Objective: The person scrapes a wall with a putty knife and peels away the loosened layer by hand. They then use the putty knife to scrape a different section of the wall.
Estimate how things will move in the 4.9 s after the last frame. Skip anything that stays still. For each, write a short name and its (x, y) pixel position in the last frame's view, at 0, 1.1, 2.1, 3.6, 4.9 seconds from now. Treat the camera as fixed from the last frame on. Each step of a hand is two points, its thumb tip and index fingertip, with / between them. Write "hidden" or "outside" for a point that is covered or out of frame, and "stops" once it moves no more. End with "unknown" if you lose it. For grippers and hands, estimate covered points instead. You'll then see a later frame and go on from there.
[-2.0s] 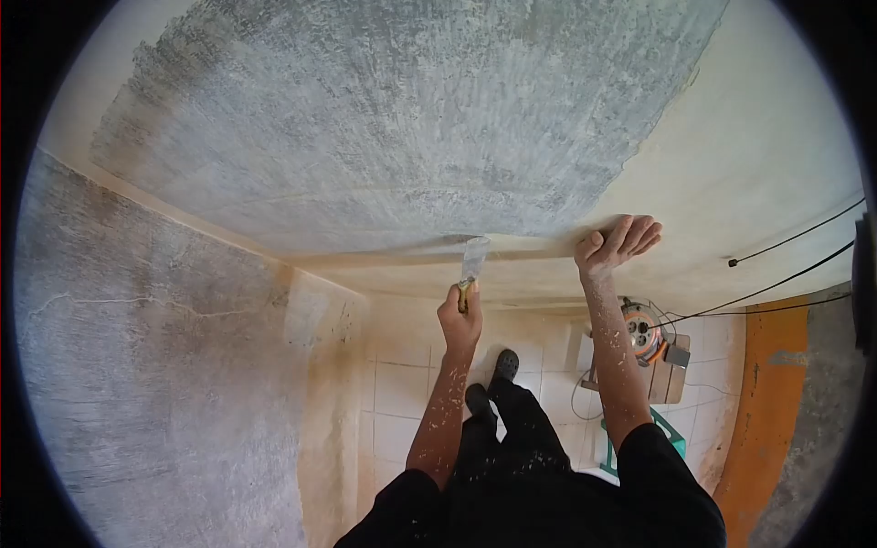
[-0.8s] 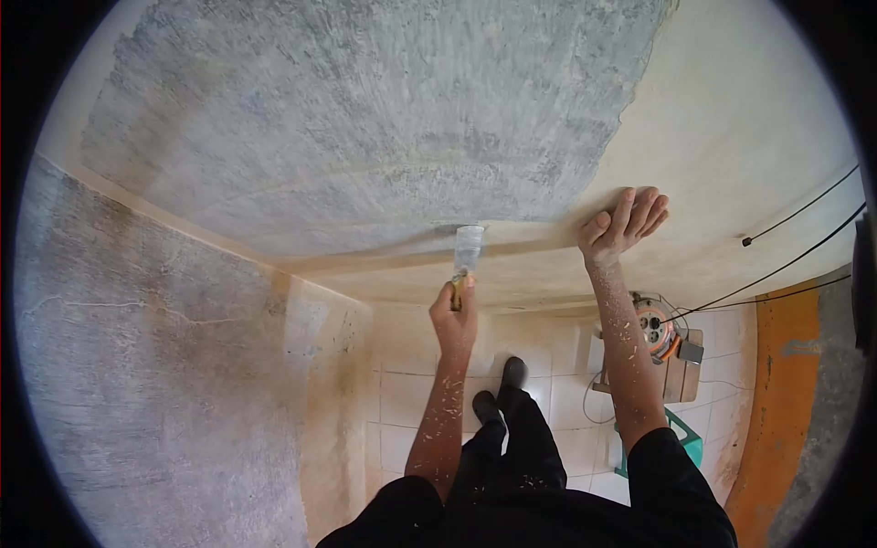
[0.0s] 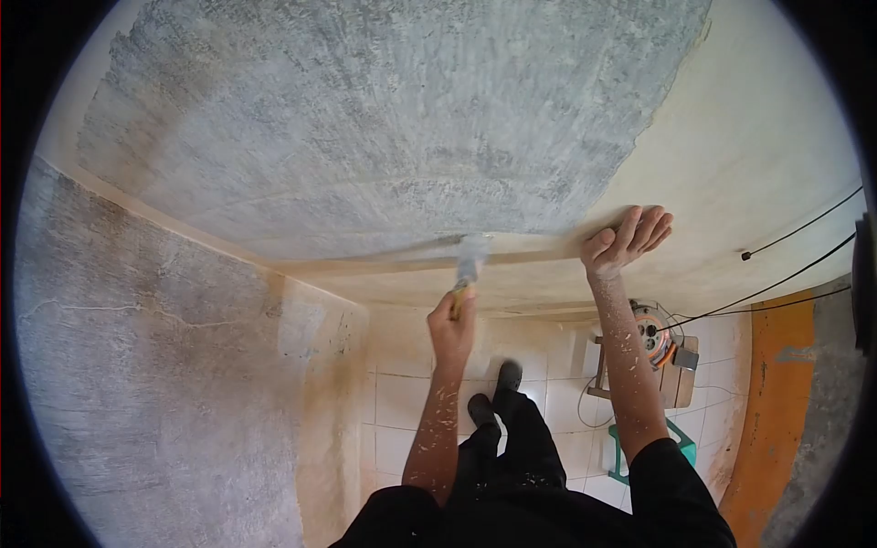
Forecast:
putty knife with yellow handle: (466, 275) (462, 276) (472, 284) (475, 280) (479, 289)
left hand: (470, 291)/(470, 301) (465, 289)/(460, 297) (472, 295)/(466, 312) (475, 291)/(474, 304) (485, 299)/(491, 315)
right hand: (608, 235)/(636, 202) (588, 248)/(617, 230) (589, 251)/(614, 231) unknown

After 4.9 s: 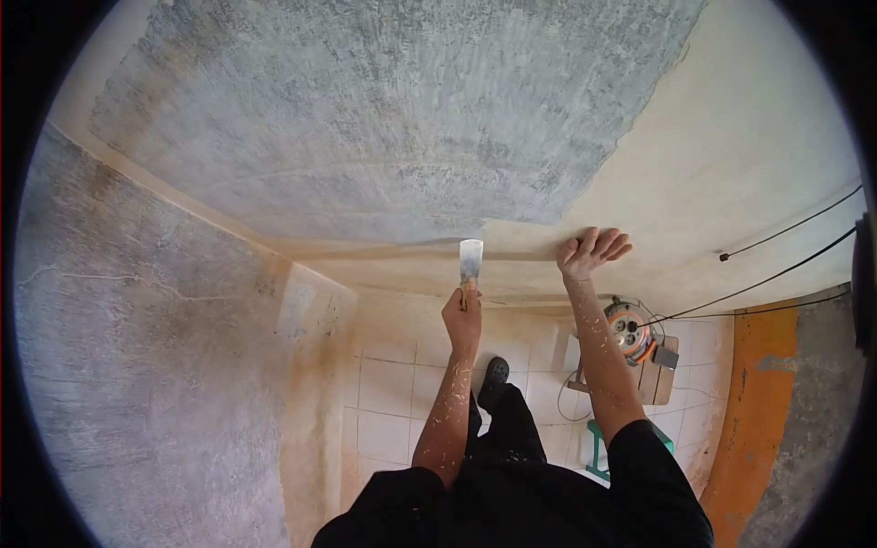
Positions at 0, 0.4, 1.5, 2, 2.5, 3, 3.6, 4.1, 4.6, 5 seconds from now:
putty knife with yellow handle: (469, 273) (479, 272) (471, 278) (471, 268) (474, 267) (475, 267) (477, 252) (475, 260) (472, 264) (471, 266)
left hand: (474, 283)/(479, 299) (481, 284)/(490, 300) (471, 288)/(481, 293) (471, 277)/(486, 290) (476, 278)/(489, 295) (478, 276)/(494, 293) (479, 263)/(493, 281) (476, 267)/(489, 285) (474, 271)/(485, 286) (474, 278)/(482, 297)
right hand: (573, 240)/(598, 224) (572, 245)/(594, 228) (617, 242)/(645, 227) (673, 225)/(697, 201) stops

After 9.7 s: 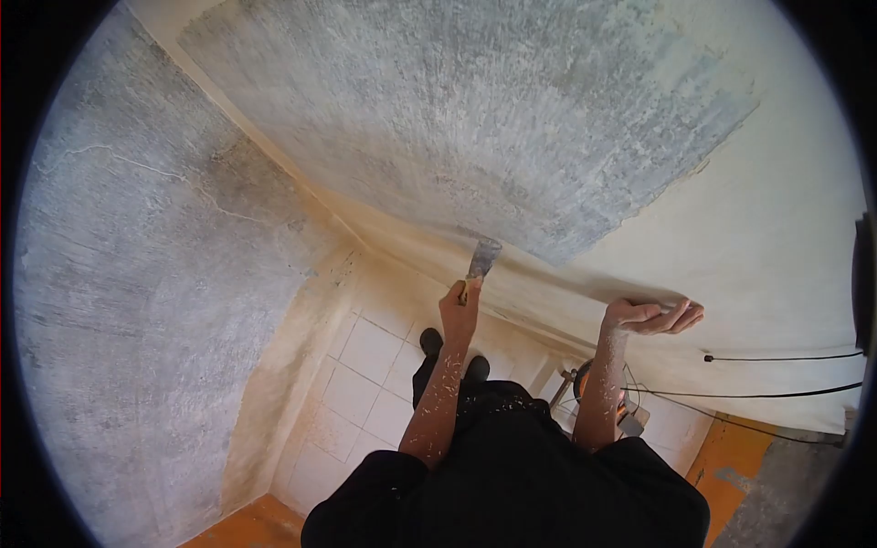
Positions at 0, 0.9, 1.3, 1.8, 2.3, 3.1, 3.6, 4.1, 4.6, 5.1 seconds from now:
putty knife with yellow handle: (477, 273) (452, 291) (467, 304) (446, 270) (466, 272) (459, 267) (464, 268) (453, 262) (457, 267) (461, 270)
left hand: (476, 280)/(470, 297) (443, 304)/(444, 313) (456, 301)/(456, 324) (437, 274)/(425, 289) (461, 274)/(439, 287) (453, 271)/(434, 285) (464, 276)/(446, 286) (452, 267)/(434, 280) (450, 271)/(431, 286) (455, 272)/(434, 290)
right hand: (658, 309)/(689, 298) (656, 316)/(686, 304) (659, 309)/(691, 301) (635, 302)/(671, 297) (563, 302)/(590, 294) (558, 302)/(592, 303) (570, 314)/(599, 311) (601, 356)/(627, 342) (624, 341)/(649, 336) (611, 329)/(645, 330)

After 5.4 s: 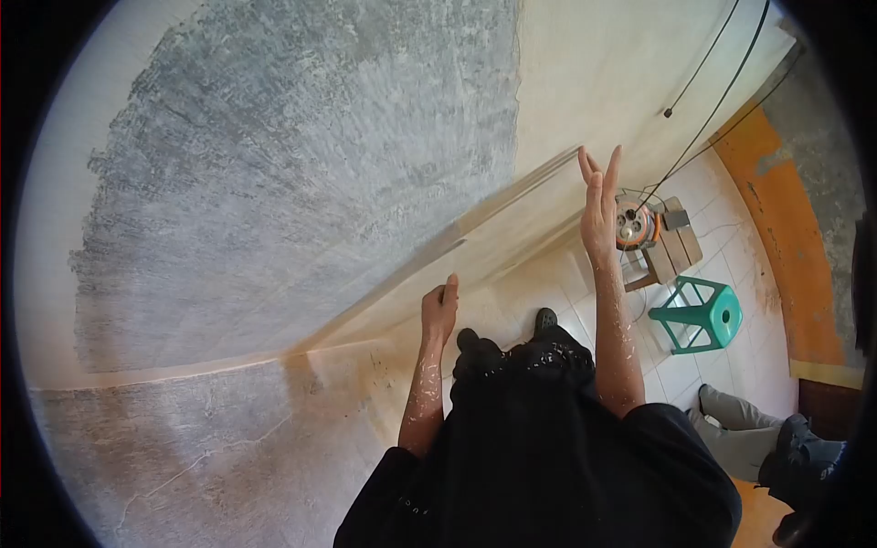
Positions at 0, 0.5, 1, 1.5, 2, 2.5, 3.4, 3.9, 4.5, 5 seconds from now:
putty knife with yellow handle: (455, 271) (455, 276) (454, 275) (453, 274) (472, 261) (467, 261) (457, 268) (471, 259) (453, 271) (449, 288)
left hand: (453, 277)/(456, 304) (458, 284)/(464, 308) (456, 280)/(458, 306) (453, 280)/(455, 306) (471, 269)/(472, 292) (462, 273)/(458, 293) (457, 280)/(456, 303) (463, 270)/(462, 295) (451, 283)/(459, 304) (448, 293)/(454, 306)

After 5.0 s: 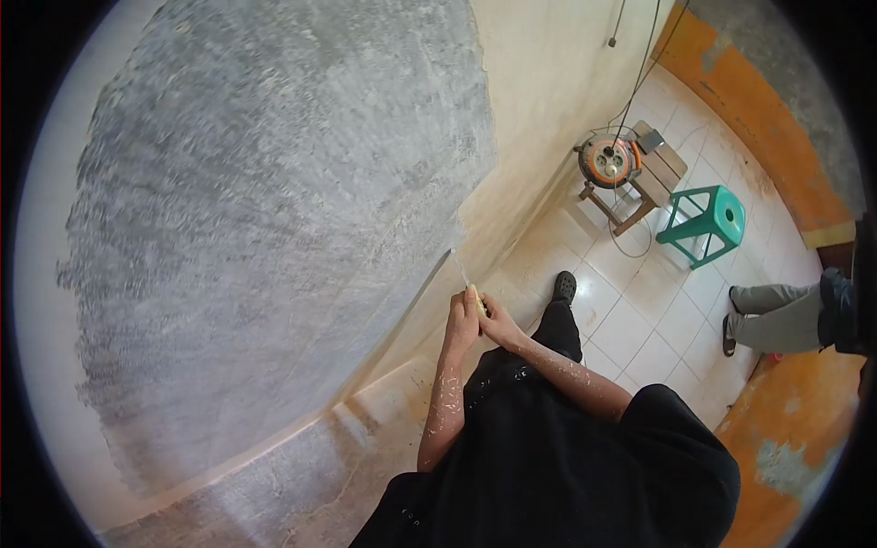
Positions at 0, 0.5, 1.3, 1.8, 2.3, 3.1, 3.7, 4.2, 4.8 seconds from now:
putty knife with yellow handle: (469, 284) (480, 271) (477, 273) (483, 269) (482, 269) (488, 258) (487, 259) (470, 145) outside
left hand: (471, 289)/(480, 299) (405, 312)/(407, 305) (340, 337)/(354, 333) (334, 338)/(349, 334) (334, 338)/(350, 341) (329, 335)/(345, 331) (331, 336)/(349, 332) (339, 328)/(358, 324) (331, 321)/(353, 314)
right hand: (469, 310)/(465, 299) (479, 286)/(485, 289) (476, 283)/(480, 284) (484, 284)/(489, 287) (482, 283)/(487, 286) (488, 273)/(494, 272) (489, 277)/(497, 264) (486, 183)/(483, 118) outside

